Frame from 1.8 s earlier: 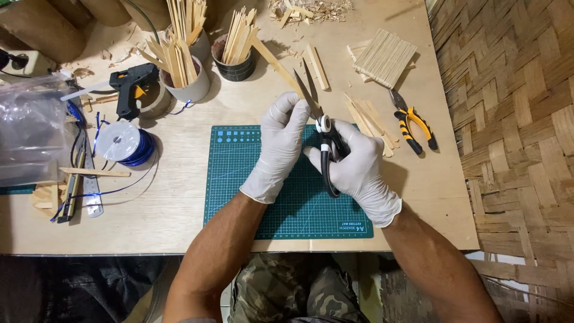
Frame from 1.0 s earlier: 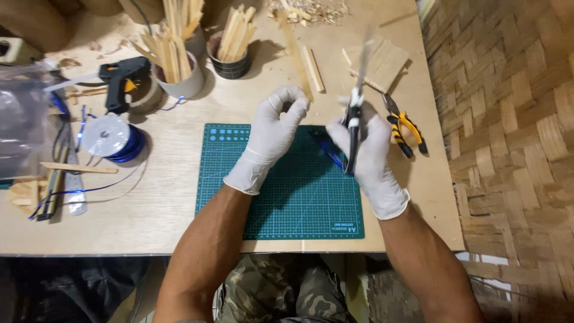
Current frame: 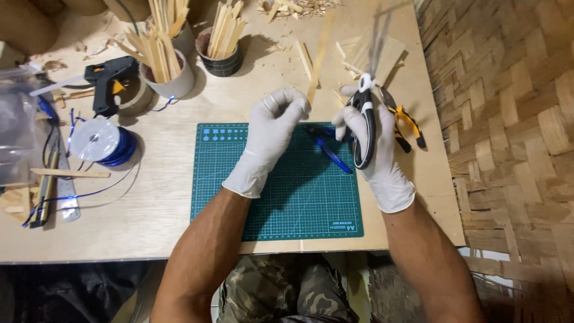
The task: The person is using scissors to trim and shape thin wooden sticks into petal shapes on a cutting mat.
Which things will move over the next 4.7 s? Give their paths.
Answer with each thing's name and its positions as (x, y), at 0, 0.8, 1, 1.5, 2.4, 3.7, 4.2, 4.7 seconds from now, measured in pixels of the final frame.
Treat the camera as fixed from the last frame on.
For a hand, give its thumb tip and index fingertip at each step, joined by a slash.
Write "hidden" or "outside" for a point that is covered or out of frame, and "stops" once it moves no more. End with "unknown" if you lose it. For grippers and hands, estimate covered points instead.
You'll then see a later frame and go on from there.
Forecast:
black and white scissors: (366, 92) (312, 123) (312, 123) (315, 122) (315, 124) (311, 126) (360, 98) (359, 98)
thin wooden stick: (319, 58) (304, 42) (306, 44) (303, 46) (302, 47) (298, 47) (311, 56) (325, 71)
left hand: (307, 100)/(310, 103) (294, 90)/(296, 93) (295, 90)/(296, 93) (297, 92)/(299, 96) (299, 93)/(299, 98) (299, 94)/(300, 96) (310, 101)/(311, 102) (321, 108)/(321, 110)
right hand: (338, 108)/(341, 95) (297, 145)/(306, 143) (298, 144)/(307, 142) (302, 144)/(301, 140) (299, 146)/(304, 134) (294, 155)/(297, 116) (327, 113)/(345, 88) (323, 116)/(342, 95)

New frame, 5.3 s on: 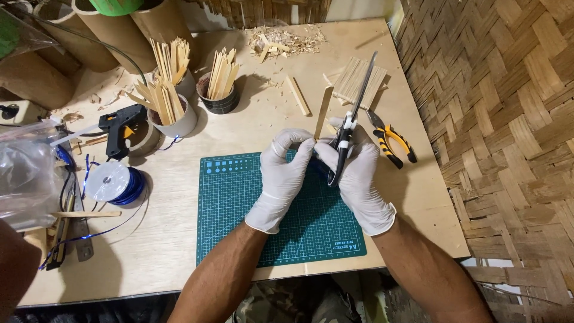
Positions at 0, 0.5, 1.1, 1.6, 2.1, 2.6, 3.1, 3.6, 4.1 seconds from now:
black and white scissors: (348, 125) (353, 121) (333, 131) (339, 124) (331, 125) (313, 133) (338, 7) (339, 101) (332, 119)
thin wooden stick: (322, 114) (325, 139) (311, 145) (292, 127) (262, 101) (221, 100) (234, 100) (243, 101) (225, 89)
left hand: (313, 139)/(312, 140) (318, 142)/(317, 132) (319, 151)/(317, 144) (309, 138)/(311, 136) (279, 119)/(280, 122) (242, 108)/(243, 112) (251, 111)/(254, 116) (259, 111)/(262, 116) (233, 110)/(234, 105)
right hand: (315, 143)/(330, 121) (324, 141)/(339, 117) (314, 149)/(325, 123) (320, 146)/(327, 123) (317, 151)/(321, 130) (307, 162)/(304, 140) (317, 44)/(327, 20) (320, 125)/(331, 101) (323, 131)/(332, 108)

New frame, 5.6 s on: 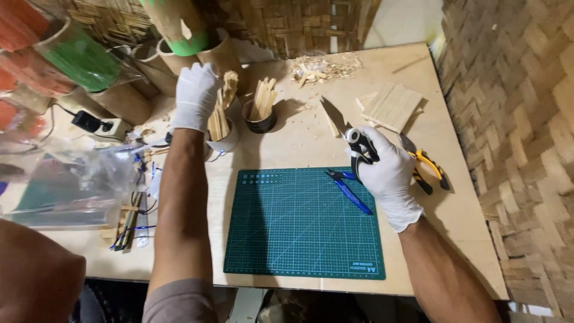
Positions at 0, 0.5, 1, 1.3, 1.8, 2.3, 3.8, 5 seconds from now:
black and white scissors: (353, 138) (397, 115) (367, 143) (363, 146) (382, 136) (376, 149) (348, 147) (346, 145)
left hand: (211, 74)/(208, 75) (300, 140)/(304, 118) (324, 160)/(327, 151) (330, 154)/(321, 162) (334, 161)/(328, 159) (333, 158)/(331, 162) (318, 149)/(311, 140) (322, 156)/(320, 149)
right hand: (358, 145)/(359, 132) (392, 133)/(405, 116) (377, 162)/(376, 141) (374, 165)/(374, 146) (388, 154)/(392, 140) (387, 166)/(388, 153) (331, 182)/(334, 159) (348, 165)/(349, 141)

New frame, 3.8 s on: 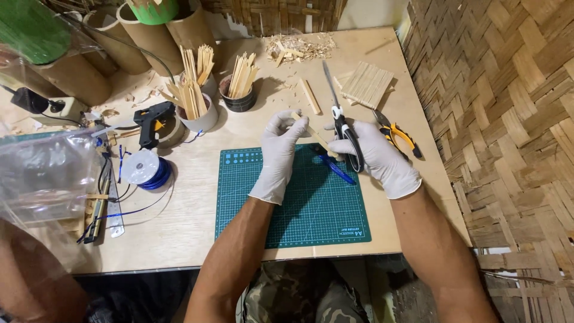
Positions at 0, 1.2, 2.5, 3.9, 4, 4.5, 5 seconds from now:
black and white scissors: (338, 115) (334, 115) (375, 93) (310, 136) (308, 137) stops
thin wooden stick: (311, 132) (309, 126) (337, 128) (262, 95) (263, 97) (260, 93) (270, 90)
left hand: (308, 119)/(300, 111) (311, 127)/(310, 120) (325, 150)/(325, 145) (282, 105)/(290, 113) (284, 106)/(291, 115) (280, 105)/(286, 116) (287, 109)/(293, 120)
right hand: (324, 150)/(324, 128) (336, 134)/(337, 111) (350, 115)/(367, 88) (298, 159)/(301, 141) (296, 162)/(298, 142) (297, 161)/(300, 143) (297, 162)/(299, 150)

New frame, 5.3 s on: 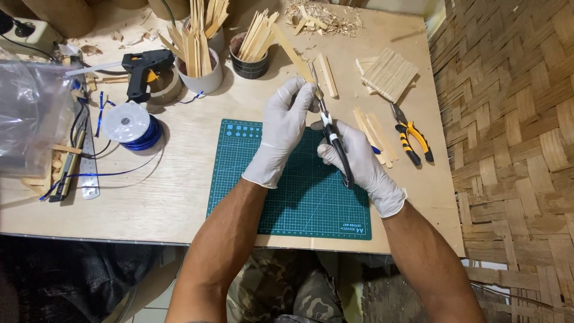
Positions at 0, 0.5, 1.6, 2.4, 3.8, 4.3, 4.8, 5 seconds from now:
thin wooden stick: (295, 57) (295, 59) (297, 63) (295, 68) (293, 66) (294, 68) stops
left hand: (313, 82)/(318, 95) (315, 86)/(319, 96) (316, 89)/(322, 99) (317, 88)/(321, 102) (315, 91)/(322, 103) (316, 91)/(322, 104) (314, 91)/(318, 105) (314, 92)/(317, 107)
right hand: (311, 146)/(316, 138) (312, 147)/(318, 140) (314, 145)/(321, 139) (314, 145)/(318, 128) (314, 145)/(321, 143) (314, 143)/(321, 143) (317, 146)/(315, 131) (318, 146)/(313, 122)

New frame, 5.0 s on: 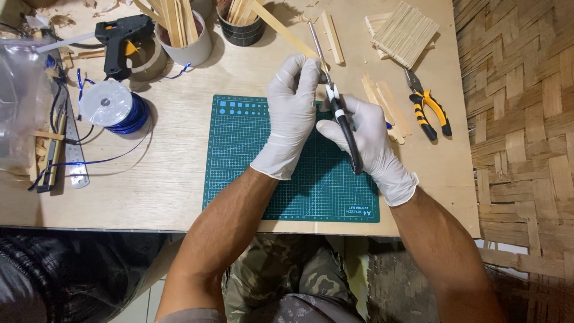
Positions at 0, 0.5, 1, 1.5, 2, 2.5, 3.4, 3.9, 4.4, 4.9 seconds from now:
black and white scissors: (333, 97) (333, 96) (331, 96) (404, 58) (422, 56) (426, 58) (392, 58) (376, 66) (343, 95) (322, 112)
thin wooden stick: (288, 35) (287, 34) (285, 27) (342, 38) (382, 63) (387, 64) (353, 63) (345, 51) (259, 7) (256, 6)
left hand: (315, 60)/(319, 78) (314, 59)/(323, 73) (313, 57)/(317, 75) (349, 81)/(343, 99) (367, 107)/(364, 107) (359, 104)/(362, 106) (356, 98)/(353, 97) (345, 79)/(346, 79) (268, 27)/(286, 26) (260, 27)/(278, 22)
right hand: (321, 125)/(315, 96) (320, 125)/(321, 111) (315, 128)/(315, 94) (366, 87)/(376, 62) (373, 86)/(394, 58) (372, 82)/(397, 60) (358, 89)/(371, 66) (341, 102)/(352, 76) (341, 125)/(323, 108) (322, 146)/(311, 125)

